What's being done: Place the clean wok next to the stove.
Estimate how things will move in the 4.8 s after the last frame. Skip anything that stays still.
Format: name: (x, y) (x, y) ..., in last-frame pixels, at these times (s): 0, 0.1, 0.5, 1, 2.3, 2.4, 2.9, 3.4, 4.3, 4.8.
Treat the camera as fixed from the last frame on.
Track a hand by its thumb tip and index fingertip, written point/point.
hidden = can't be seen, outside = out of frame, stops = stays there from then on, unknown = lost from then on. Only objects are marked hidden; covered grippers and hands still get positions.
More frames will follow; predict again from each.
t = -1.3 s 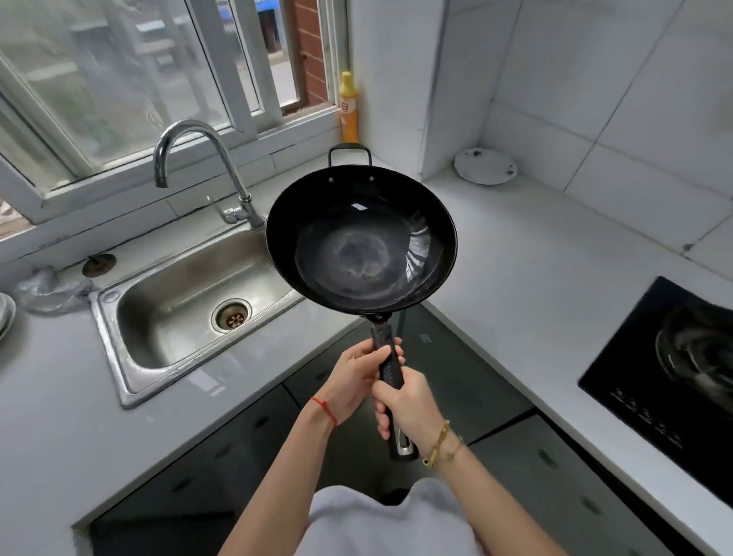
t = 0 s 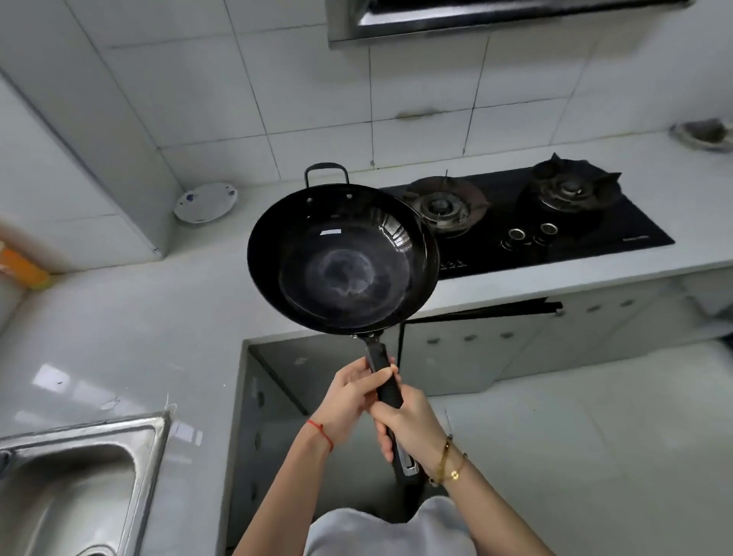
black wok: (344, 260) (368, 259) (489, 244) (665, 231) outside outside outside outside (732, 142) (729, 144)
left hand: (392, 372)/(397, 366) (410, 375)/(414, 367) (512, 365)/(513, 359) (679, 353)/(672, 349) outside outside outside outside outside outside
right hand: (376, 412)/(381, 424) (392, 412)/(395, 425) (482, 390)/(490, 408) (643, 374)/(655, 390) outside outside outside outside outside outside

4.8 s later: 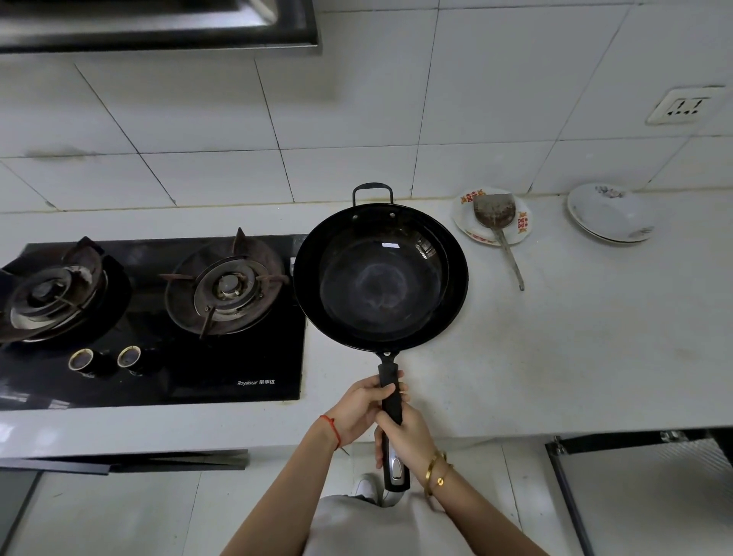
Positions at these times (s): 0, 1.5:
left hand: (395, 389)/(406, 378) (386, 389)/(385, 377)
right hand: (380, 417)/(376, 428) (389, 406)/(397, 426)

